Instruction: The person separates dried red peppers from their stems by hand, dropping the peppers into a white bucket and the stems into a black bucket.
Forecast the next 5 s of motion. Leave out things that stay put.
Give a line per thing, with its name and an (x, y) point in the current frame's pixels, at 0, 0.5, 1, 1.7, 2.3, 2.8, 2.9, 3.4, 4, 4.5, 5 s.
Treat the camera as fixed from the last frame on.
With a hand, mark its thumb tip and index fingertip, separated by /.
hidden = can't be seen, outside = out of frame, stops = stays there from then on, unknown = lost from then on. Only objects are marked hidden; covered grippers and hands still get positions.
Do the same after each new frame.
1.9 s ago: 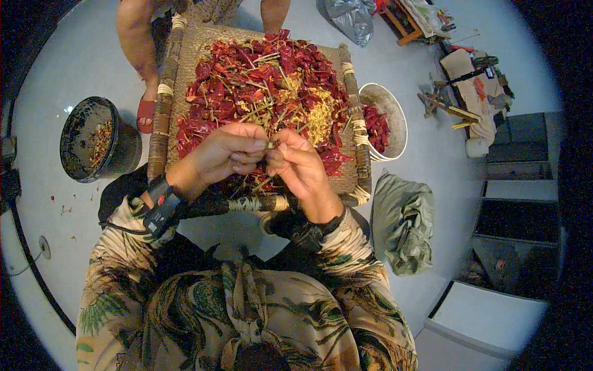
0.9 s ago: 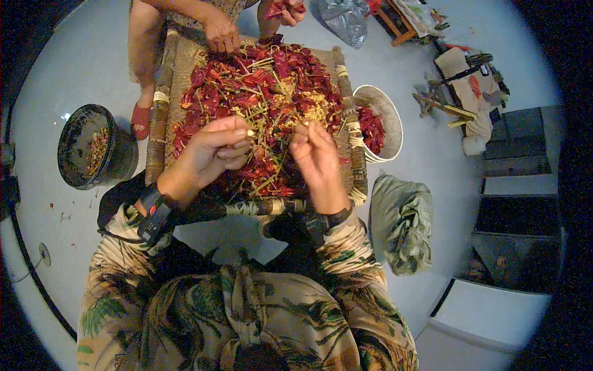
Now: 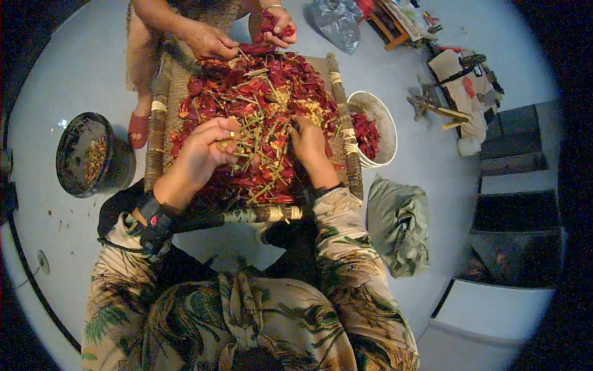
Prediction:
dried red pepper: hidden hidden hidden (273, 130) (254, 136) (255, 133) (253, 138) (260, 142) (277, 130) hidden hidden
bunch of pepper stems: (227, 143) (229, 145) (229, 147) (238, 146) (228, 136) (229, 138) (231, 139) (209, 117) (224, 125) (224, 128) (226, 132)
left hand: (229, 132)/(237, 127) (230, 136)/(237, 132) (233, 139)/(241, 136) (243, 134)/(243, 135) (240, 134)/(236, 134) (240, 136)/(238, 133) (239, 137)/(239, 134) (220, 116)/(219, 116) (226, 119)/(230, 119) (228, 122)/(229, 122) (227, 127)/(232, 127)
right hand: (290, 128)/(294, 118) (289, 134)/(293, 129) (295, 123)/(294, 104) (273, 131)/(270, 132) (261, 141)/(262, 136) (260, 133)/(251, 131) (257, 135)/(246, 136) (254, 143)/(251, 140) (273, 128)/(268, 124) (367, 118)/(362, 113) (297, 121)/(303, 116)

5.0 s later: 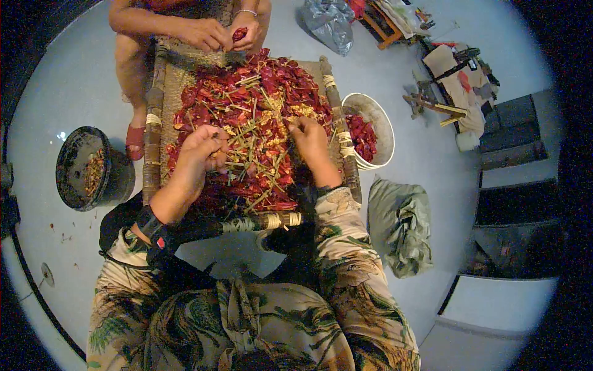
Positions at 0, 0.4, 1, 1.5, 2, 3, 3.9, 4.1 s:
broad dried red pepper: hidden (272, 128) (244, 140) (243, 144) (254, 148) (244, 156) (241, 147) (246, 152)
left hand: (220, 139)/(224, 138) (231, 142)/(231, 142) (232, 134)/(232, 146) (231, 136)/(231, 134) (239, 147)/(233, 144) (229, 143)/(222, 148) (229, 147)/(221, 146) (226, 151)/(222, 148)
right hand: (291, 127)/(297, 123) (290, 126)/(285, 128) (261, 148)/(257, 142) (257, 151)/(253, 133) (246, 154)/(247, 141) (239, 165)/(232, 155) (242, 154)/(245, 145) (241, 155)/(243, 146)

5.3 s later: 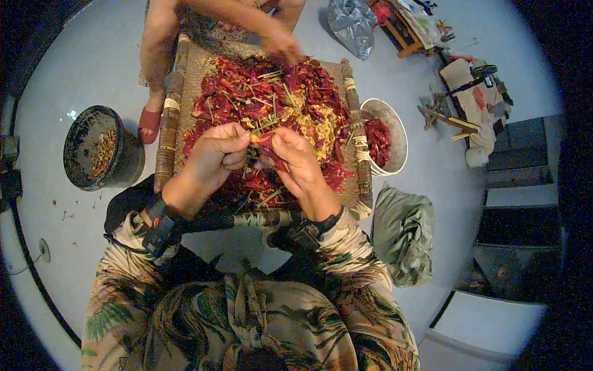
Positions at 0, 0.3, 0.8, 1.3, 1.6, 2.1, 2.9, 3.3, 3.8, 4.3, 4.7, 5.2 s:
broad dried red pepper: (271, 148) (292, 142) (305, 141) (304, 149) (297, 150) (292, 151) (271, 150) (273, 146) (279, 146) (308, 137) (308, 139) (289, 139)
dried red pepper: hidden hidden hidden hidden hidden hidden (254, 160) (253, 156) (258, 159) (284, 150) (284, 151) (264, 149)
bunch of pepper stems: (252, 139) (183, 97) hidden hidden hidden hidden hidden hidden hidden hidden hidden hidden
left hand: (246, 136)/(245, 141) (178, 96)/(187, 95) (83, 134)/(85, 133) (151, 119)/(148, 118) (190, 136)/(195, 129) (200, 144)/(200, 137) (246, 167)/(241, 163) (244, 158)/(241, 155) (246, 156)/(243, 156) (222, 137)/(221, 138) (81, 143)/(75, 127) (255, 163)/(255, 136)
right hand: (275, 136)/(264, 138) (296, 128)/(287, 132) (312, 126)/(306, 128) (309, 134)/(304, 136) (302, 137)/(297, 138) (297, 138)/(288, 140) (259, 168)/(258, 150) (256, 160)/(254, 148) (264, 156)/(264, 153) (293, 143)/(289, 136) (292, 142)/(288, 139) (277, 148)/(268, 146)

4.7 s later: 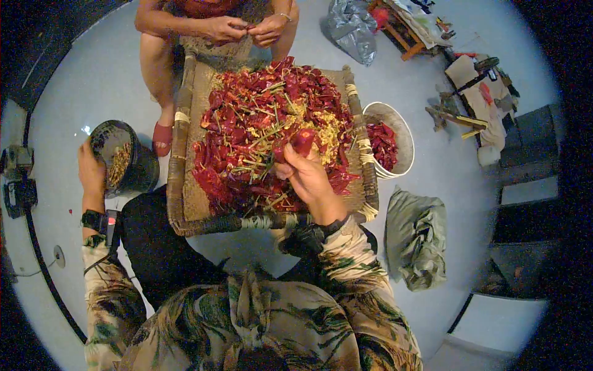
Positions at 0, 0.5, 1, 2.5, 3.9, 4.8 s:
broad dried red pepper: (303, 142) (286, 143) hidden hidden hidden hidden
dried red pepper: (282, 154) (263, 153) hidden hidden hidden hidden
left hand: (98, 153)/(92, 138) (252, 165)/(252, 140) (256, 155)/(254, 137) (254, 153)/(250, 144) (257, 163)/(256, 157) (253, 155)/(253, 157)
right hand: (288, 145)/(285, 143) (275, 151)/(267, 150) (394, 127)/(384, 122) (263, 161)/(267, 156) (270, 160)/(272, 159) (268, 162)/(269, 155)

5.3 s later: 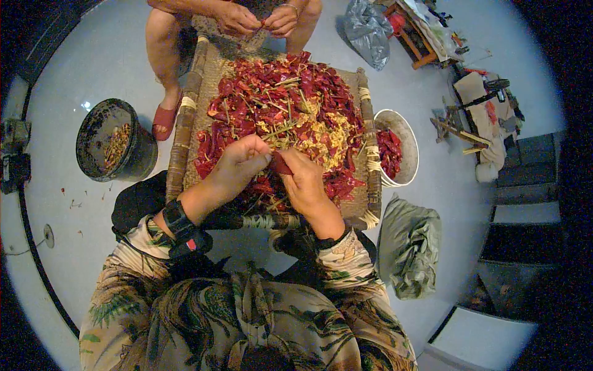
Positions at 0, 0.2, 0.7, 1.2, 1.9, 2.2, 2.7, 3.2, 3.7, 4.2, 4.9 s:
dark red dried pepper: (280, 163) (280, 163) (284, 161) (286, 160) (299, 154) (300, 150) (298, 144) (307, 146) (296, 156) (301, 155) (307, 155)
slender dried red pepper: hidden hidden hidden hidden hidden hidden hidden hidden (269, 149) (284, 149) (283, 145)
left hand: (269, 156)/(268, 156) (268, 156)/(267, 159) (268, 154)/(268, 155) (267, 157)/(265, 159) (263, 150)/(268, 150) (171, 116)/(177, 117) (132, 125)/(129, 117) (238, 129)/(233, 118) (257, 156)/(263, 134) (272, 153)/(272, 141) (262, 131)/(260, 129)
right hand: (281, 173)/(277, 152) (276, 175)/(272, 160) (273, 170)/(267, 156) (283, 168)/(277, 154) (306, 162)/(292, 141) (295, 155)/(294, 141) (290, 146)/(284, 139) (299, 146)/(291, 140) (284, 153)/(290, 139) (284, 152)/(284, 148) (289, 152)/(289, 146)

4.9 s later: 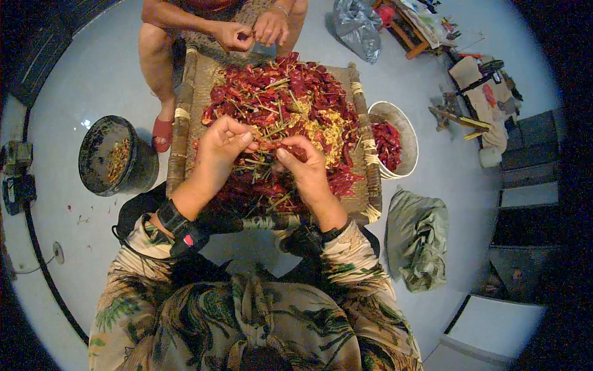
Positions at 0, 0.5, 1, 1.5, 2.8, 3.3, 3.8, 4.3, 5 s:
dark red dried pepper: (296, 153) (306, 146) (388, 134) hidden hidden hidden hidden hidden hidden
slender dried red pepper: (271, 146) (290, 136) (390, 124) hidden hidden hidden hidden hidden hidden
left hand: (250, 134)/(247, 132) (219, 110)/(222, 112) (219, 114)/(225, 110) (187, 97)/(191, 93) (256, 153)/(250, 148) (258, 149)/(252, 147) (258, 148)/(254, 144) (256, 144)/(254, 145) (251, 145)/(251, 150)
right hand: (278, 152)/(278, 146) (294, 141)/(288, 137) (403, 130)/(390, 120) (291, 136)/(288, 132) (269, 163)/(272, 148) (261, 163)/(260, 146) (266, 159)/(260, 154) (265, 163)/(263, 159) (267, 169)/(261, 157)

